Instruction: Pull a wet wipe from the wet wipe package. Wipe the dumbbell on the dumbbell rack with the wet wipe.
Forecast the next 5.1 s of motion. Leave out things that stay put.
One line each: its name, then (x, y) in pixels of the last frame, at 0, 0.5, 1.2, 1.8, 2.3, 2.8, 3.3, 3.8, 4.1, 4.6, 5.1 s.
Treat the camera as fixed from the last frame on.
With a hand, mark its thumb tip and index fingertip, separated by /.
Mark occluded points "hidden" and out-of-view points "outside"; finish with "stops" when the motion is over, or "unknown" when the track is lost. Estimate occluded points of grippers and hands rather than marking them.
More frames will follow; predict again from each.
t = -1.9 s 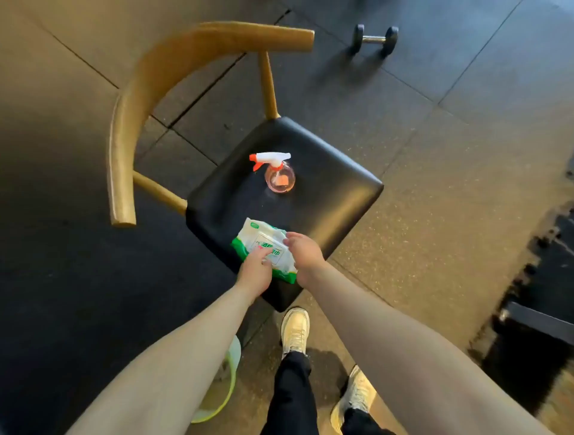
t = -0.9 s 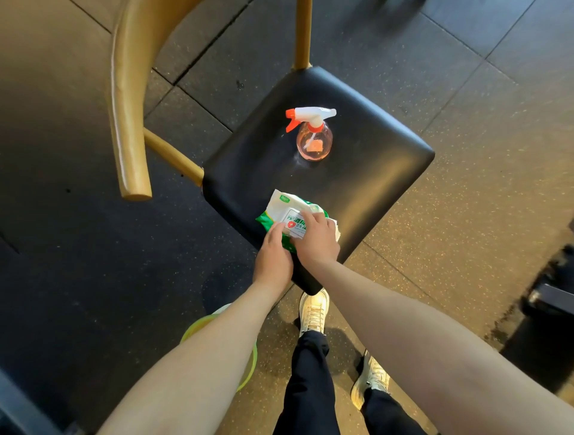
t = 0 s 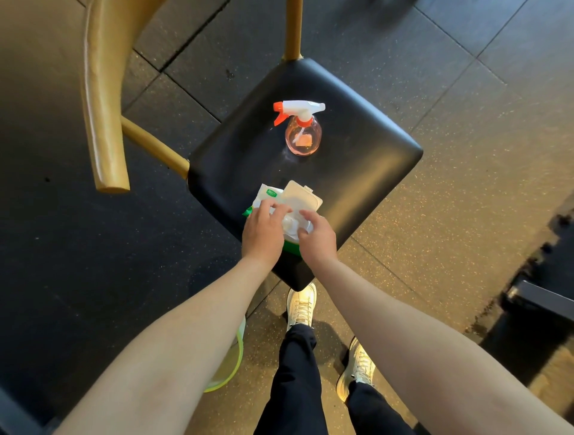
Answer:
white wet wipe: hidden hidden hidden hidden (285, 218) (310, 208) (331, 236) (332, 246) (332, 250) (330, 247) outside
left hand: (286, 221)/(287, 207) (282, 210)/(280, 211) (272, 212)/(276, 209) (277, 213)/(278, 205) (278, 199)/(274, 202) (283, 206)/(286, 200) (288, 237)/(294, 226) (272, 230)/(279, 219) (276, 245)/(281, 224) (324, 245)/(326, 234) outside/(564, 373)
right hand: (304, 226)/(302, 209) (298, 238)/(289, 223) (301, 249)/(289, 224) (300, 248)/(288, 224) (296, 240)/(290, 221) (320, 212)/(311, 213) (335, 239)/(335, 214) (308, 252)/(292, 227) (304, 256)/(290, 228) (336, 252)/(328, 235) outside

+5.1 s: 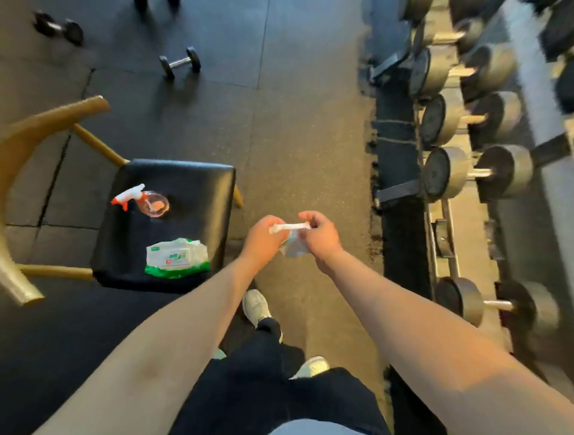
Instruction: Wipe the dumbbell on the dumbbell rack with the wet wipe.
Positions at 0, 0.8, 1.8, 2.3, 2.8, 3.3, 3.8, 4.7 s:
white wet wipe: (292, 238) outside outside outside outside outside outside outside
left hand: (286, 233)/(284, 229) outside outside outside outside outside outside outside
right hand: (302, 234)/(297, 220) outside outside outside outside outside outside outside

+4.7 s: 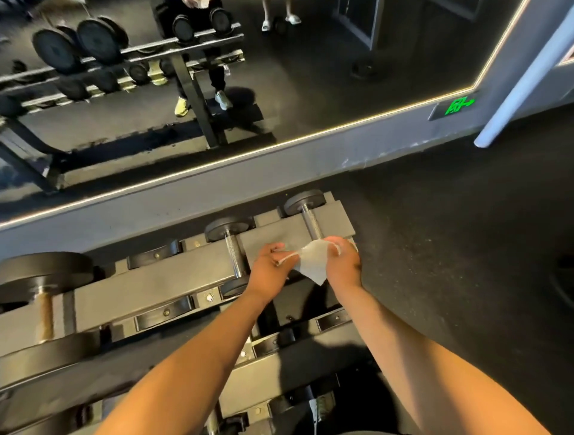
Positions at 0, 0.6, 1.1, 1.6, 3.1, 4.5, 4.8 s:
white wet wipe: (313, 259) (308, 249) (308, 250) (311, 239) (270, 261) (319, 223) (317, 220)
left hand: (294, 255)/(294, 253) (292, 246)/(295, 237) (293, 240)/(301, 241) (302, 232)/(304, 236) (251, 267)/(253, 264) (295, 232)/(306, 230) (301, 220)/(307, 215)
right hand: (333, 247)/(325, 238) (328, 239)/(318, 215) (324, 243)/(317, 229) (327, 226)/(329, 216) (284, 242)/(275, 239) (330, 203)/(326, 203) (324, 209)/(321, 208)

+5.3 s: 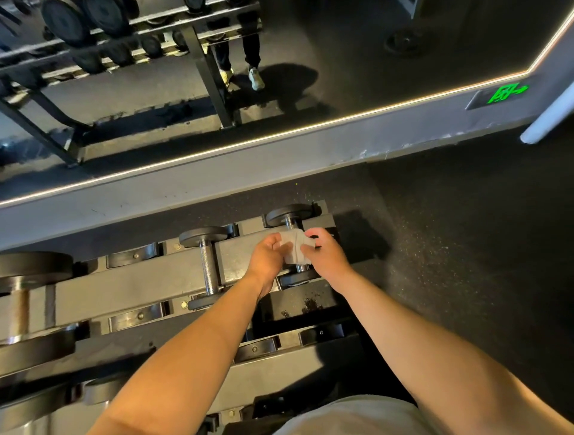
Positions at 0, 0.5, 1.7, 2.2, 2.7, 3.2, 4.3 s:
white wet wipe: (296, 247) (293, 241) (295, 228) (294, 225) (293, 224) (304, 254) (301, 253)
left hand: (289, 244)/(294, 239) (289, 243)/(292, 241) (296, 251)/(290, 232) (297, 257)/(295, 233) (295, 258)/(291, 231) (292, 262)/(289, 240) (290, 261)/(289, 242)
right hand: (303, 244)/(303, 232) (301, 232)/(301, 227) (297, 226)/(289, 234) (291, 224)/(291, 233) (291, 223)/(289, 233) (300, 261)/(309, 267) (297, 257)/(309, 262)

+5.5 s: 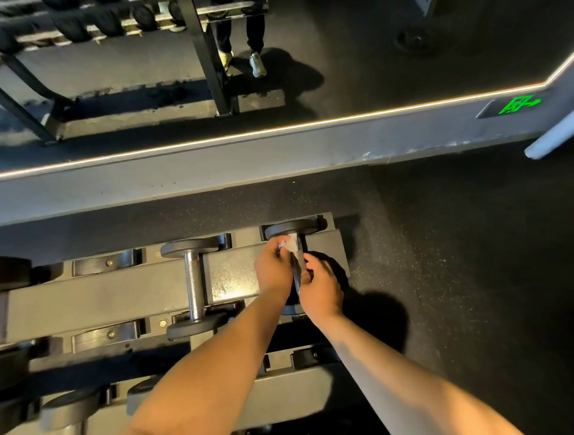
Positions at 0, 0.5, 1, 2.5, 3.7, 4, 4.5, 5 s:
white wet wipe: (290, 244) (292, 241) (299, 249) (300, 283) (293, 287) (288, 274) (294, 287) (316, 286)
left hand: (281, 249)/(290, 243) (285, 247)/(291, 237) (293, 250)/(305, 244) (295, 288)/(308, 285) (301, 290)/(298, 287) (289, 275)/(291, 275) (294, 289)/(300, 297) (313, 289)/(324, 300)
right hand: (306, 272)/(304, 253) (308, 272)/(305, 253) (309, 273)/(305, 255) (315, 280)/(303, 268) (321, 305)/(323, 279) (319, 311)/(315, 281) (318, 292)/(311, 293) (322, 288)/(320, 283)

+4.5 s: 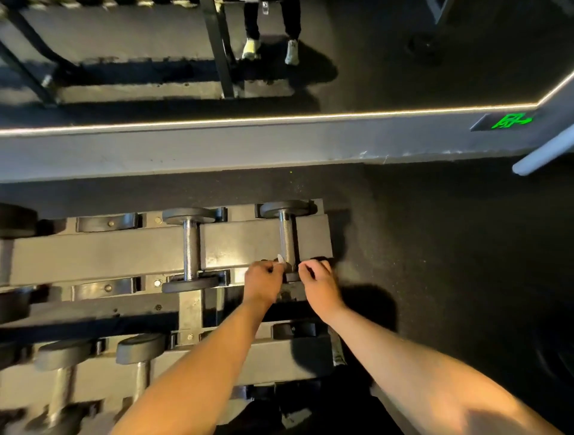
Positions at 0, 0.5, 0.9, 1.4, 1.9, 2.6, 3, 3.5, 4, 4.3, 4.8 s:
white wet wipe: (281, 260) (300, 259) (300, 258) (291, 262) (287, 267) (291, 265) (294, 260) (290, 263) (286, 265) (280, 265) (284, 263)
left hand: (281, 262)/(285, 270) (298, 262)/(306, 272) (305, 265)/(291, 248) (300, 269)/(274, 255) (296, 272)/(271, 255) (298, 274)/(268, 258) (300, 275)/(268, 258) (293, 275)/(268, 259) (297, 275)/(268, 256) (283, 270)/(263, 253) (275, 263)/(278, 261)
right hand: (301, 265)/(295, 267) (306, 262)/(304, 257) (304, 257)/(300, 253) (295, 254)/(288, 249) (281, 268)/(284, 266) (286, 264)/(293, 262) (294, 254)/(296, 254) (299, 258)/(295, 248) (290, 261)/(289, 259) (288, 264)/(279, 256) (298, 263)/(291, 240)

